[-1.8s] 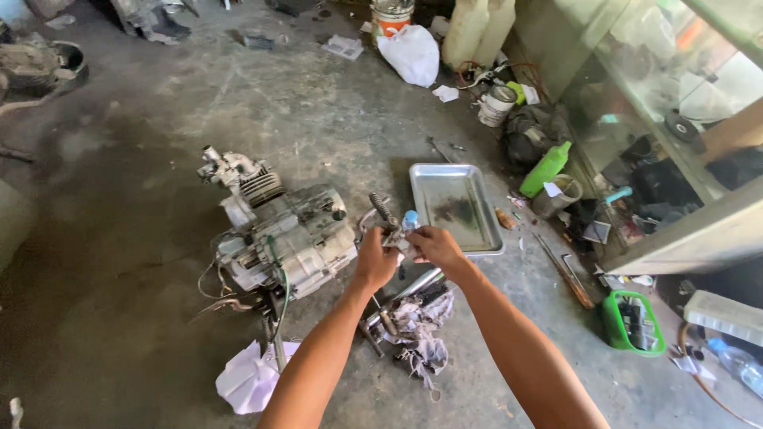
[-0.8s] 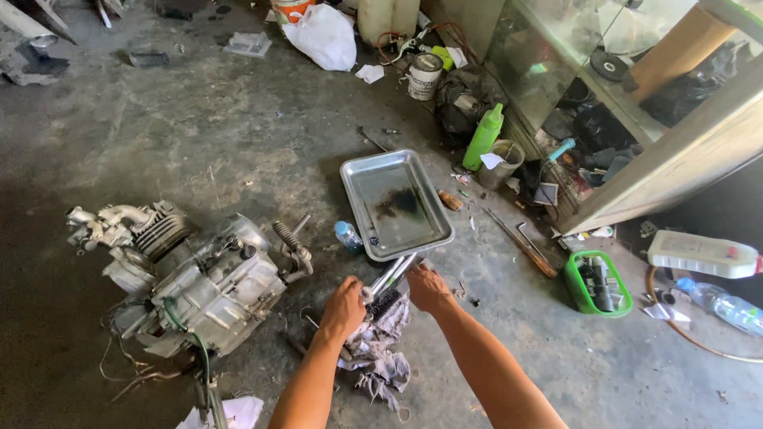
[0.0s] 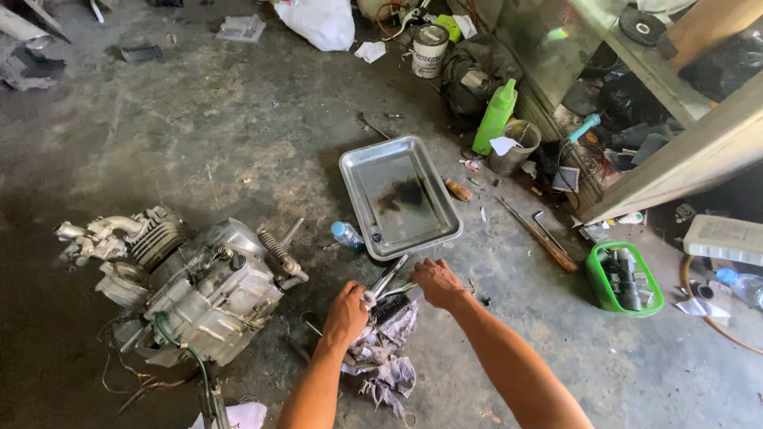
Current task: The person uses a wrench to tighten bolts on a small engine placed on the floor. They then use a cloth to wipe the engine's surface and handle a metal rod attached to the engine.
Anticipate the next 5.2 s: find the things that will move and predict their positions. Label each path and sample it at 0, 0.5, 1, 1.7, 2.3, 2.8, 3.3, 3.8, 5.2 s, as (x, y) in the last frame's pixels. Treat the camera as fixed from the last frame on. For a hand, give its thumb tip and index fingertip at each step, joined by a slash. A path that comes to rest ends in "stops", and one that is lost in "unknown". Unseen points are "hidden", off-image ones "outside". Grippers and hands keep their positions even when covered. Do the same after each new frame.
white toothbrush-style cleaning brush: (401, 287) (429, 200) (432, 199) (424, 210) (358, 303) (325, 314) (278, 320) (203, 330) (191, 338)
small white cloth: (368, 300) (376, 301) (377, 300) (362, 301) (344, 294) (331, 308) (290, 324) (224, 328) (218, 332)
small plastic bottle with blue cap: (347, 236) (347, 236) (347, 236) (347, 236) (347, 236) (347, 236) (367, 250) (316, 306) (288, 293)
left hand: (360, 305)/(366, 294) (366, 306)/(372, 293) (367, 305)/(372, 294) (373, 303)/(362, 300) (362, 294)/(354, 303) (328, 316)/(330, 308) (291, 333)/(285, 324) (224, 341)/(214, 329) (213, 345)/(208, 339)
right hand: (423, 283)/(418, 282) (440, 223)/(441, 211) (439, 227)/(440, 217) (444, 226)/(438, 225) (366, 309)/(363, 301) (359, 253)/(369, 218) (349, 251)/(361, 225) (323, 332)/(312, 296) (307, 304)/(304, 301)

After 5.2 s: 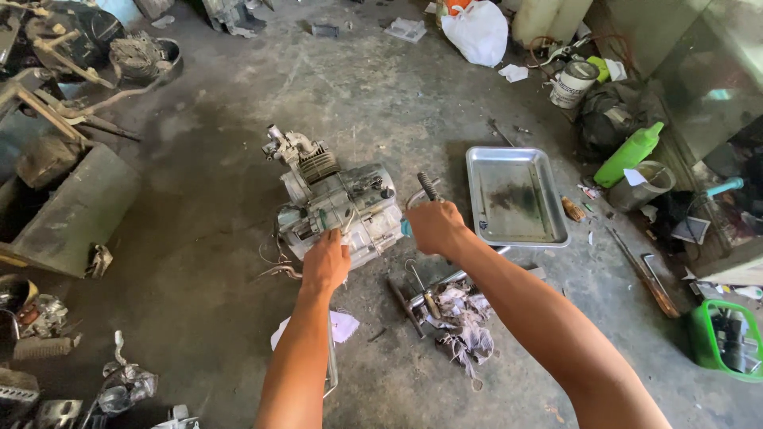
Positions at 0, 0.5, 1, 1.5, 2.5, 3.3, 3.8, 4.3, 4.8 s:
white toothbrush-style cleaning brush: (346, 225) (343, 222) (345, 217) (355, 217) (353, 215) (363, 222) (356, 267) (366, 268) (380, 249)
small plastic bottle with blue cap: (409, 226) (405, 225) (399, 231) (400, 245) (399, 240) (459, 256) (453, 255) stops
left hand: (342, 247)/(338, 243) (337, 243)/(334, 239) (339, 239)/(336, 232) (350, 238)/(345, 228) (347, 238)/(344, 228) (359, 243)/(356, 238) (360, 244)/(355, 247) (367, 243)/(359, 250) (362, 239)/(358, 254)
right hand: (431, 233)/(427, 231) (426, 233)/(422, 229) (422, 233)/(418, 240) (422, 246)/(418, 250) (421, 244)/(417, 247) (457, 258)/(475, 236) (451, 265)/(457, 241) (438, 266)/(452, 243) (381, 271)/(383, 254)

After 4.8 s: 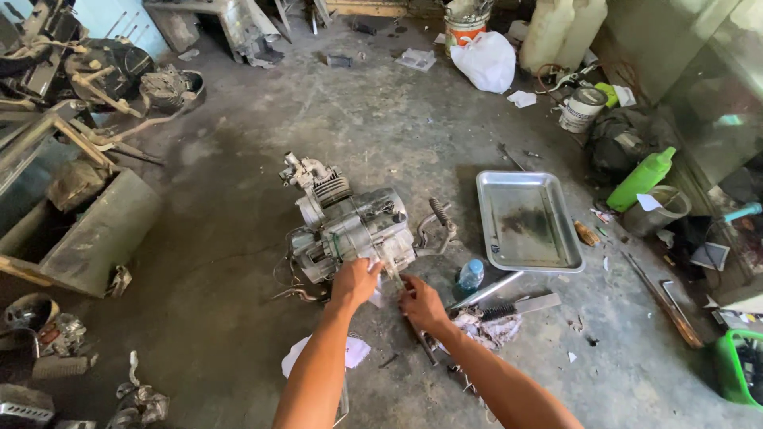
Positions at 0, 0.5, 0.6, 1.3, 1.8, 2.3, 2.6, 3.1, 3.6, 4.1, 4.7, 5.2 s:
small white cloth: (374, 262) (358, 257) (359, 258) (362, 263) stops
left hand: (377, 264)/(372, 279) (350, 251)/(349, 237) (348, 260)/(352, 233) stops
right hand: (396, 296)/(397, 279) (404, 296)/(398, 284) (402, 301)/(398, 289) (414, 280)/(408, 278) (394, 298)/(396, 298) (400, 299)/(397, 298) (407, 293)/(408, 286) (412, 284)/(407, 280) (417, 277)/(411, 277) (416, 275)/(413, 273) stops

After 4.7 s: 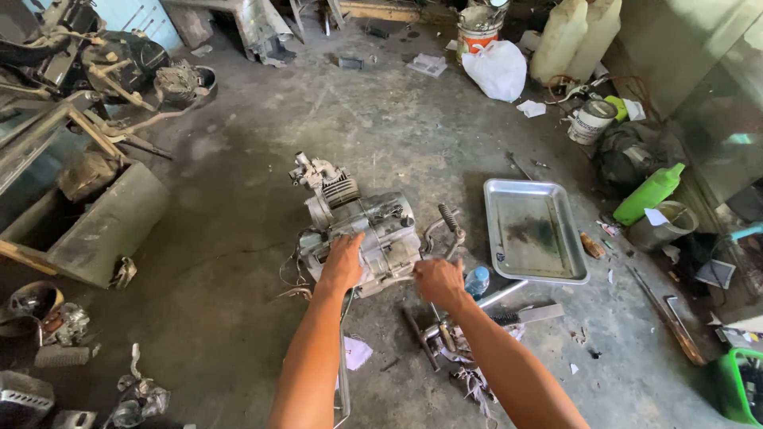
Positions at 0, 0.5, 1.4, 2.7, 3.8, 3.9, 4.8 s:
right hand: (419, 274)/(418, 274) (419, 277)/(418, 276) (410, 289)/(411, 288) (417, 292)/(420, 299) (410, 295)/(408, 289) (413, 287)/(413, 282) (409, 280)/(409, 277)

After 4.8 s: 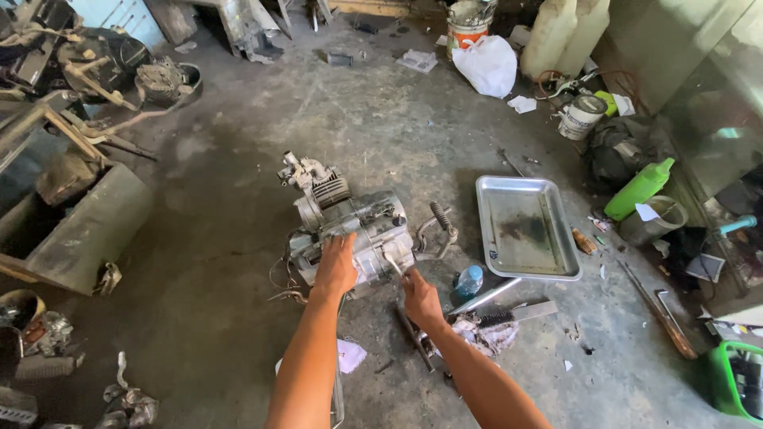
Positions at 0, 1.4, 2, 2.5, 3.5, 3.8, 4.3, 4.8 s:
white toothbrush-style cleaning brush: (396, 267) (401, 281) (393, 299) (386, 304) stops
right hand: (404, 280)/(404, 277) (402, 301)/(403, 298) (393, 307)/(390, 307) (384, 308)/(384, 308) (377, 296)/(383, 301) (372, 300)/(372, 302) (381, 294)/(374, 299) (376, 310)/(377, 308)

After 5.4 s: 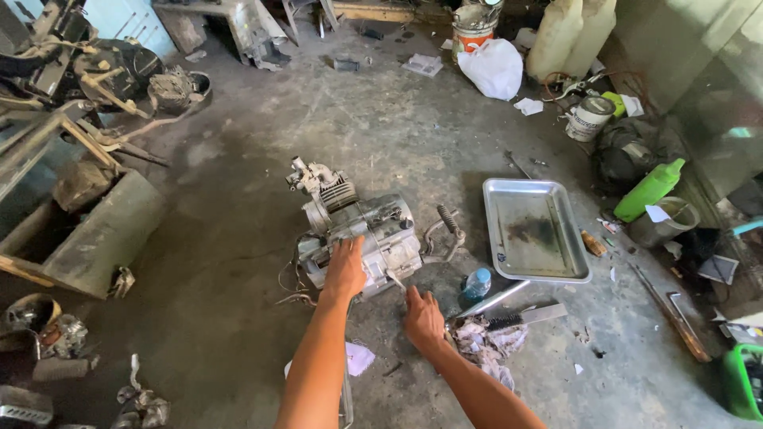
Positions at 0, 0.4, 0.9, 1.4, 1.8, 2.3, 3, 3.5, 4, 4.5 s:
white toothbrush-style cleaning brush: (398, 282) (399, 275) (402, 264) (394, 248) (400, 269) (407, 261) (407, 274) (409, 257) (401, 262) (412, 274)
right hand: (409, 300)/(408, 298) (407, 297)/(406, 286) (407, 283)/(408, 271) (405, 268)/(404, 262) (414, 287)/(410, 275) (413, 283)/(411, 273) (406, 256)/(391, 263) (413, 269)/(415, 271) (402, 268)/(406, 273) (419, 278)/(424, 282)

